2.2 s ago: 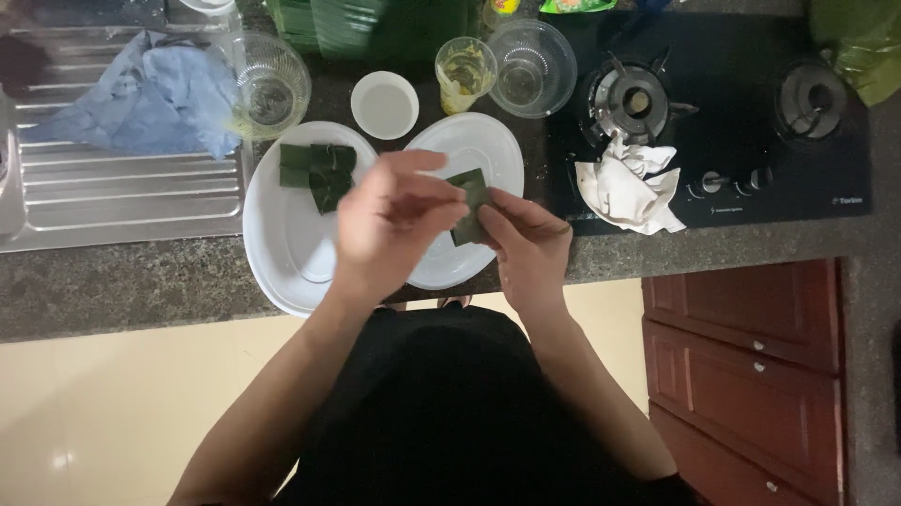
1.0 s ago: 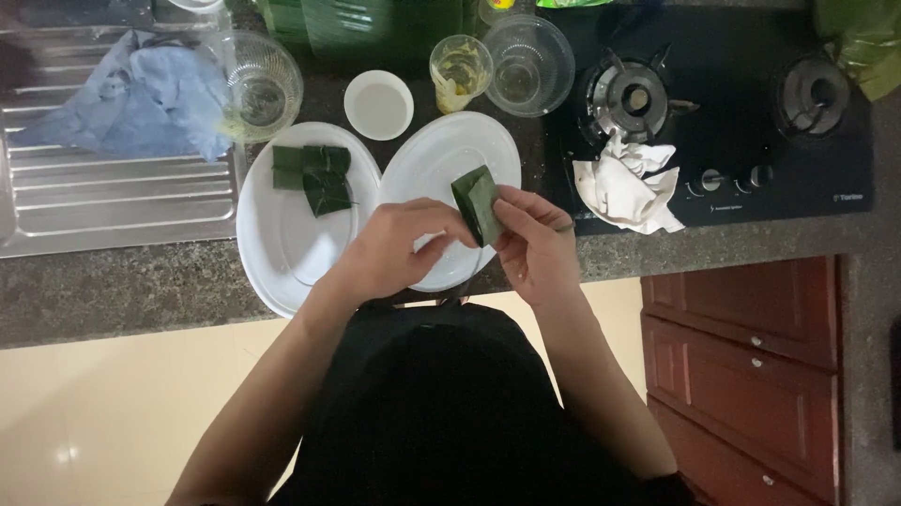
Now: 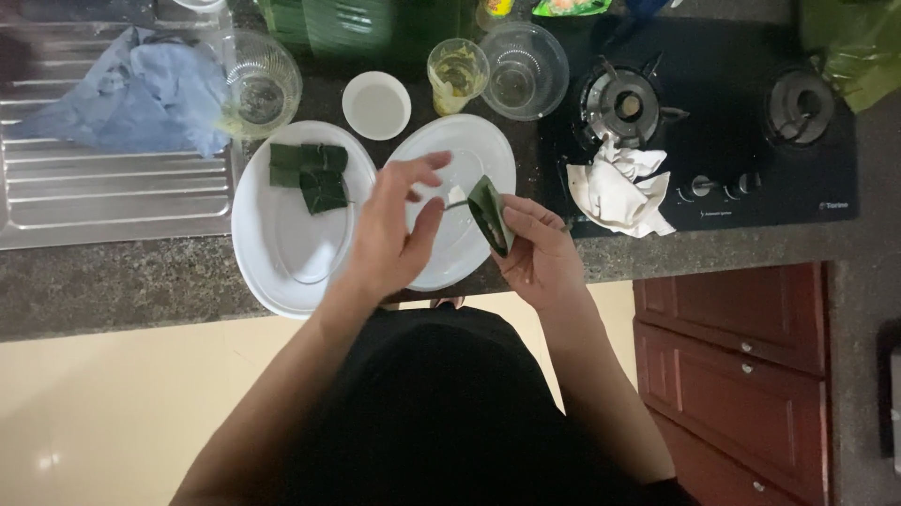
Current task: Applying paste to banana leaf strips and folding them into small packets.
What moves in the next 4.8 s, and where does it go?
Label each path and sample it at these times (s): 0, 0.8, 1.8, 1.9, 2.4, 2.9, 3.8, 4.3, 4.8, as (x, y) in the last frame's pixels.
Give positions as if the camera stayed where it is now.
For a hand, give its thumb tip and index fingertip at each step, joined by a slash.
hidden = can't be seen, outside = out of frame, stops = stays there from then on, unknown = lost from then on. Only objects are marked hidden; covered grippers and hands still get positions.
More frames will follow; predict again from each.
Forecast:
folded banana leaf packet: (489, 214) (461, 207) (424, 204) (421, 204) (435, 212) (447, 213) (451, 220) (448, 225) (466, 217)
thin banana leaf tie: (458, 204) (477, 264) (450, 211) (456, 198) (459, 212) (468, 201) (448, 188) (445, 199) (462, 205)
left hand: (434, 200)/(435, 186) (471, 242)/(481, 244) (430, 207)/(434, 192) (425, 208)/(428, 191) (441, 211)/(436, 199) (444, 213)/(457, 200) (452, 204)/(449, 200) (440, 207)/(436, 199) (459, 218)/(472, 202)
right hand: (509, 215)/(499, 202) (484, 220)/(486, 204) (458, 252)/(456, 207) (465, 262)/(458, 215) (474, 229)/(475, 223) (464, 213)/(462, 210) (465, 214)/(463, 206) (451, 244)/(455, 222) (477, 218)/(475, 212)

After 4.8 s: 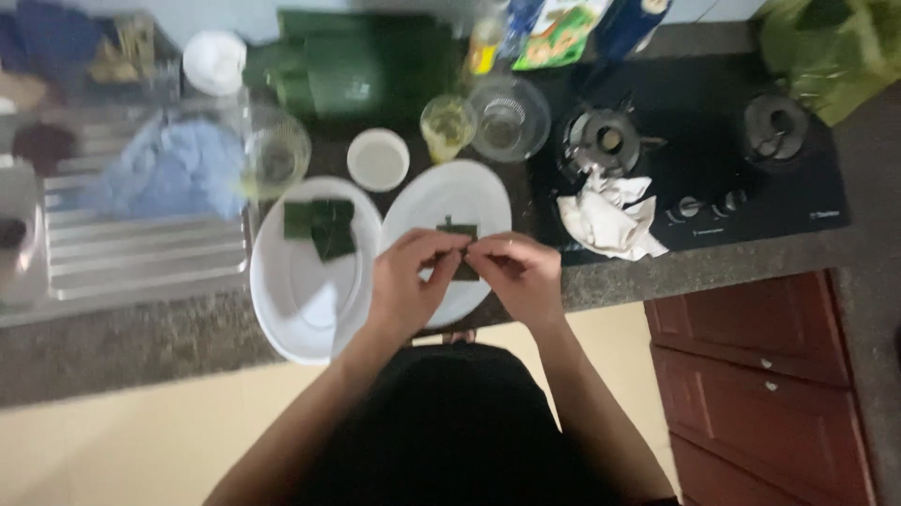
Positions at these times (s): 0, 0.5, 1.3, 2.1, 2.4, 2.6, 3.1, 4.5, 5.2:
folded banana leaf packet: (460, 252) (518, 223) (546, 199) (526, 204) (474, 228) (406, 249) (299, 269) (324, 245) (296, 261)
thin banana leaf tie: (456, 242) (524, 222) (546, 197) (531, 210) (463, 228) (418, 240) (308, 269) (332, 258) (301, 268)
left hand: (454, 253)/(465, 238) (522, 223)/(539, 223) (545, 180)/(548, 179) (508, 180)/(510, 182) (452, 213)/(454, 214) (371, 237)/(375, 239) (246, 268)/(254, 273) (294, 266)/(300, 268) (281, 264)/(277, 265)
right hand: (471, 252)/(469, 247) (534, 231)/(536, 224) (568, 212)/(573, 209) (597, 228)/(594, 223) (562, 186)/(521, 181) (418, 226)/(412, 246) (321, 258)/(346, 293) (329, 278)/(338, 261) (494, 221)/(495, 211)

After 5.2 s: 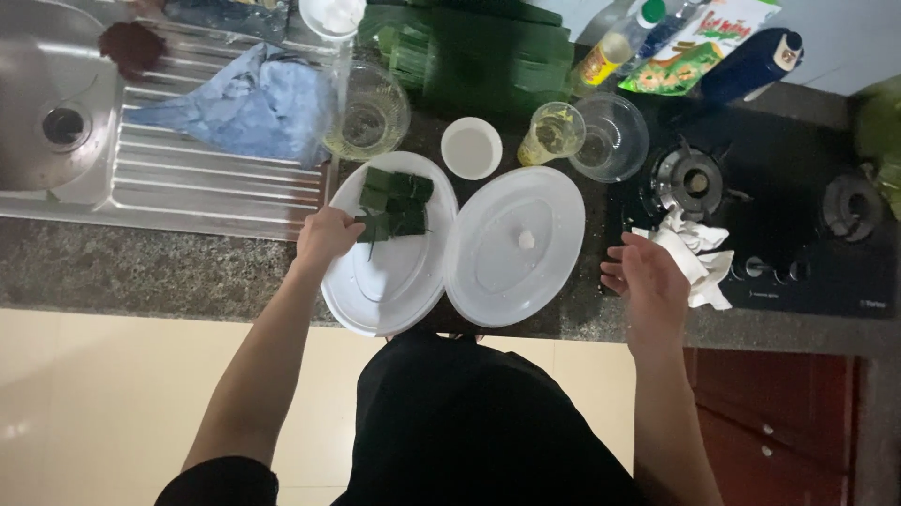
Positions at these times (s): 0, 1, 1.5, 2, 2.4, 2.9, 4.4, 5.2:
left hand: (360, 228)/(352, 228) (445, 211)/(447, 182) (502, 321)/(498, 306) (537, 317)/(526, 300) (498, 152)/(480, 117) (421, 7)/outside (410, 22)/(386, 26) (512, 8)/outside
right hand: (630, 246)/(624, 235) (802, 251)/(753, 245) (748, 242)/(737, 239) (735, 243)/(729, 234) (713, 311)/(704, 325) (652, 333)/(647, 328) (599, 322)/(601, 315) (546, 335)/(546, 321)

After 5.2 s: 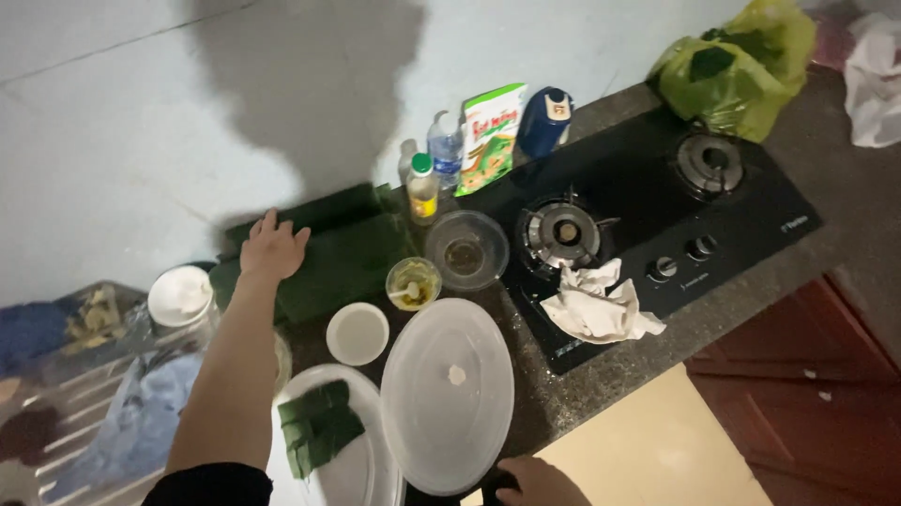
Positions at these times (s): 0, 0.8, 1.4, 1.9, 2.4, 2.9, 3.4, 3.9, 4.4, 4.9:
wide banana leaf piece: hidden hidden hidden hidden hidden hidden hidden (329, 216) (323, 199) (297, 197)
stack of banana leaves: (321, 259) (333, 260) (329, 263) (334, 266) (335, 255) (332, 249) (318, 253) (309, 280) (301, 281) (289, 295)
left hand: (305, 231)/(287, 223) (285, 237)/(275, 225) (322, 236)/(313, 262) (329, 237)/(302, 219) (321, 226)/(308, 215) (287, 208)/(272, 201) (270, 202)/(269, 214) (282, 221)/(285, 238) (278, 230)/(278, 229) (250, 203)/(242, 196)
right hand: (499, 495)/(499, 466) (493, 492)/(509, 495) (494, 497)/(495, 495) (494, 488)/(496, 482) (487, 472)/(484, 454) (401, 323)/(397, 316) (341, 258)/(358, 248) (326, 212)/(341, 221) (313, 213)/(316, 223) (335, 246)/(358, 214)

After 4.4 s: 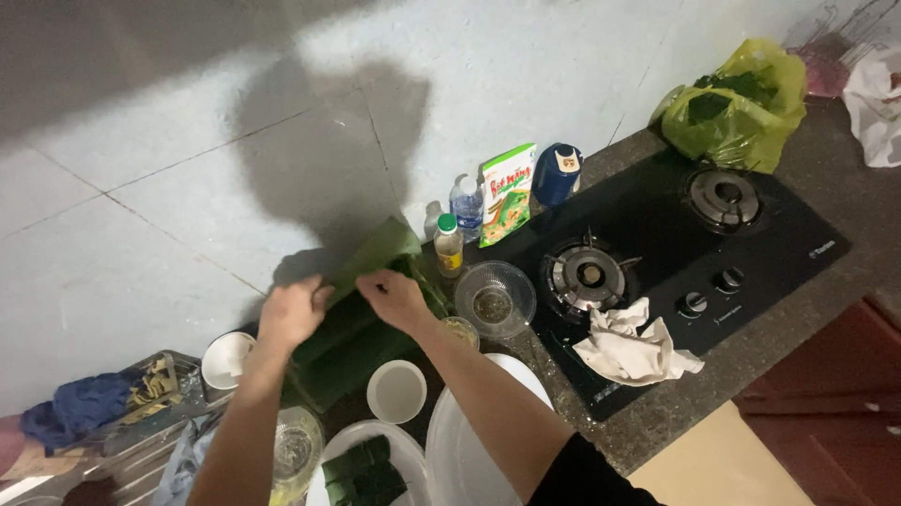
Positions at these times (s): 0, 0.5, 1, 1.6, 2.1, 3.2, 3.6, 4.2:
wide banana leaf piece: (366, 263) (341, 263) (334, 267) (330, 271) (334, 266) (324, 264) (389, 347) (511, 383)
stack of banana leaves: (355, 340) (344, 356) (351, 348) (361, 340) (358, 338) (395, 336) (323, 408) (323, 408)
left hand: (326, 293)/(325, 293) (303, 271)/(294, 265) (299, 270)/(298, 268) (328, 273)/(319, 260) (319, 276)/(321, 281) (325, 282)/(309, 283) (359, 327)/(357, 304) (329, 374)/(338, 393)
right hand: (359, 277)/(360, 285) (377, 304)/(396, 274) (362, 261)/(387, 224) (375, 274)/(365, 287) (376, 245)/(345, 246) (404, 233)/(367, 250) (442, 319)/(408, 320) (524, 376)/(527, 355)

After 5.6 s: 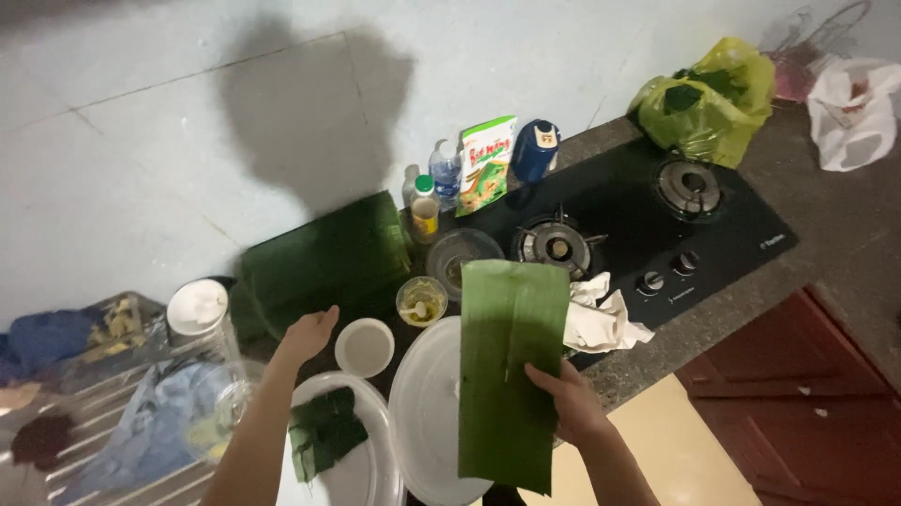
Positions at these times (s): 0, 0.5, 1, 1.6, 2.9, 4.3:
wide banana leaf piece: (511, 374) (479, 381) (577, 387) (625, 370) (483, 419) (525, 370)
narrow banana leaf strip: hidden hidden (474, 423) (406, 454) (361, 453) (361, 453)
left hand: (338, 307)/(327, 316) (456, 409)/(439, 425) (468, 442)/(458, 447) (407, 459)/(389, 454) (472, 451)/(466, 446) outside/(274, 505)
right hand: (530, 365)/(528, 353) (488, 379)/(480, 367) (571, 363)/(582, 349) (615, 365)/(621, 360) (481, 439)/(479, 416) (522, 398)/(528, 386)

